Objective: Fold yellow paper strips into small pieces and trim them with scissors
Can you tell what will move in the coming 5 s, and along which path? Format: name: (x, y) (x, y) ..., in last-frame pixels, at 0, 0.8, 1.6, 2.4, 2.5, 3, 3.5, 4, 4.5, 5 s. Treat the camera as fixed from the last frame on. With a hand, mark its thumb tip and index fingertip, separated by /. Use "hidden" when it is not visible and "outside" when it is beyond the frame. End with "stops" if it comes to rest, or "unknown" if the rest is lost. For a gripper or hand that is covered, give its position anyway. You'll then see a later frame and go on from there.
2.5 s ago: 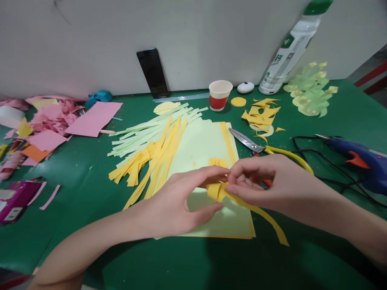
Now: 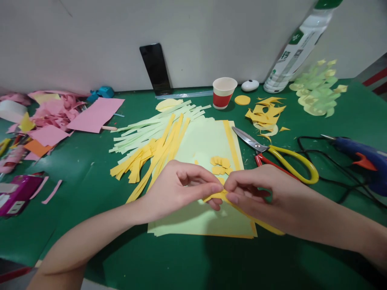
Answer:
long yellow paper strip: (233, 203) (240, 214) (227, 218) (226, 220) (224, 220) (228, 219) (226, 220) (223, 222) (222, 225) (218, 225)
left hand: (224, 187)/(224, 192) (222, 190)/(222, 190) (221, 185)/(222, 189) (221, 178)/(218, 184) (221, 177)/(218, 183) (226, 179)/(221, 186) (227, 195)/(224, 205) (225, 194)/(216, 206) (228, 202)/(219, 215) (225, 203)/(219, 215)
right hand: (224, 194)/(226, 214) (228, 188)/(231, 200) (228, 184)/(233, 201) (223, 179)/(225, 197) (223, 179)/(225, 196) (226, 181)/(242, 199) (222, 182)/(236, 202) (217, 191)/(243, 209) (216, 190)/(245, 210) (219, 190)/(234, 206)

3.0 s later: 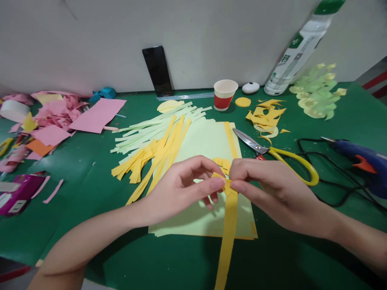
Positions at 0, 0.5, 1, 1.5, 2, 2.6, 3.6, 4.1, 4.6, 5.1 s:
long yellow paper strip: (230, 219) (228, 220) (225, 222) (224, 225) (219, 225) (213, 224) (219, 220) (227, 221) (228, 226) (230, 225)
left hand: (227, 180)/(223, 187) (229, 195)/(225, 206) (227, 195)/(218, 207) (230, 202)/(220, 215) (227, 203)/(220, 215) (221, 189)/(210, 204) (223, 188)/(210, 198) (220, 194)/(216, 200) (216, 195)/(217, 205) (219, 188)/(217, 210)
right hand: (227, 182)/(243, 199) (224, 182)/(237, 202) (219, 192)/(245, 210) (218, 190)/(247, 210) (220, 191)/(235, 206) (224, 187)/(221, 190) (237, 163)/(255, 185) (223, 183)/(231, 197) (220, 198)/(239, 208) (217, 194)/(236, 211)

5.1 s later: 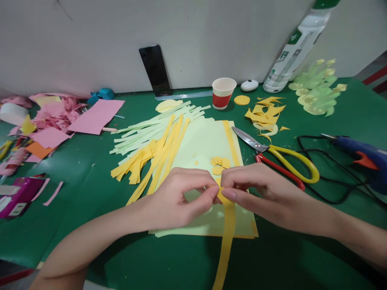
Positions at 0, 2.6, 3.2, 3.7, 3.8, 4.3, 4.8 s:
long yellow paper strip: (229, 226) (231, 222) (201, 220) (196, 215) (195, 215) (215, 224) (208, 222)
left hand: (217, 188)/(216, 210) (225, 192)/(215, 202) (222, 190)/(216, 201) (221, 187)/(211, 199) (221, 186)/(211, 197) (224, 193)/(223, 205) (219, 185)/(218, 192)

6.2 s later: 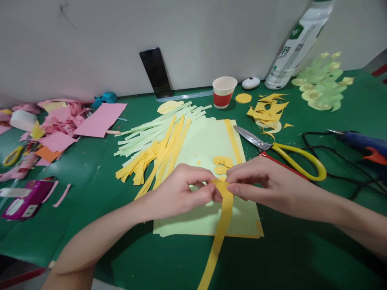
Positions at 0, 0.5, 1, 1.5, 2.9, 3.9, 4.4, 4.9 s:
long yellow paper strip: (223, 223) (208, 211) (186, 203) (179, 194) (183, 186) (200, 167) (207, 173) (206, 170)
left hand: (212, 186)/(220, 204) (229, 185)/(219, 179) (226, 178)/(213, 180) (226, 177)/(214, 182) (222, 188)/(225, 187) (224, 185)/(228, 184) (231, 194)/(235, 189) (227, 187)/(234, 189)
right hand: (224, 186)/(244, 203) (224, 176)/(232, 196) (219, 185)/(249, 198) (216, 186)/(237, 206) (225, 188)/(223, 204) (228, 185)/(224, 196) (231, 193)/(248, 214) (227, 194)/(240, 211)

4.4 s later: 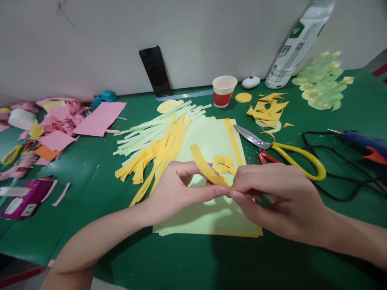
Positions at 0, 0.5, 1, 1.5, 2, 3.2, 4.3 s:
long yellow paper strip: (207, 172) (206, 169) (191, 178) (197, 198) (235, 158) (232, 158) (230, 166)
left hand: (230, 193)/(235, 188) (227, 186)/(233, 188) (215, 184)/(230, 187) (219, 188)/(227, 191) (220, 184)/(224, 183) (221, 179)/(223, 184) (222, 186)/(219, 209)
right hand: (231, 192)/(247, 214) (226, 193)/(239, 210) (229, 186)/(234, 213) (228, 189)/(260, 214) (224, 178)/(232, 193) (222, 180)/(230, 183) (218, 186)/(234, 188)

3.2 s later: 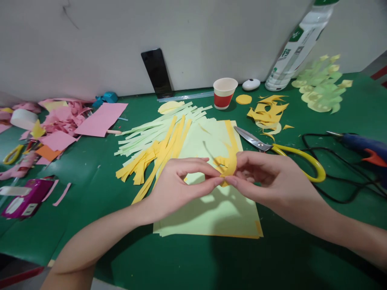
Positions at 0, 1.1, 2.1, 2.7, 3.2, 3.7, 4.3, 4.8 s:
long yellow paper strip: (232, 160) (231, 167) (241, 156) (205, 159) (183, 159) (194, 161) (171, 157) (196, 160)
left hand: (221, 180)/(224, 185) (222, 187)/(220, 210) (222, 178)/(222, 206) (219, 174)/(220, 178) (219, 173)/(220, 172) (222, 177)/(224, 177) (219, 180)/(222, 181) (220, 175)/(221, 182)
right hand: (223, 180)/(230, 184) (219, 186)/(235, 188) (234, 183)/(229, 202) (223, 178)/(225, 186) (229, 175)/(228, 175) (224, 183)/(230, 190) (222, 183)/(229, 198) (223, 182)/(237, 205)

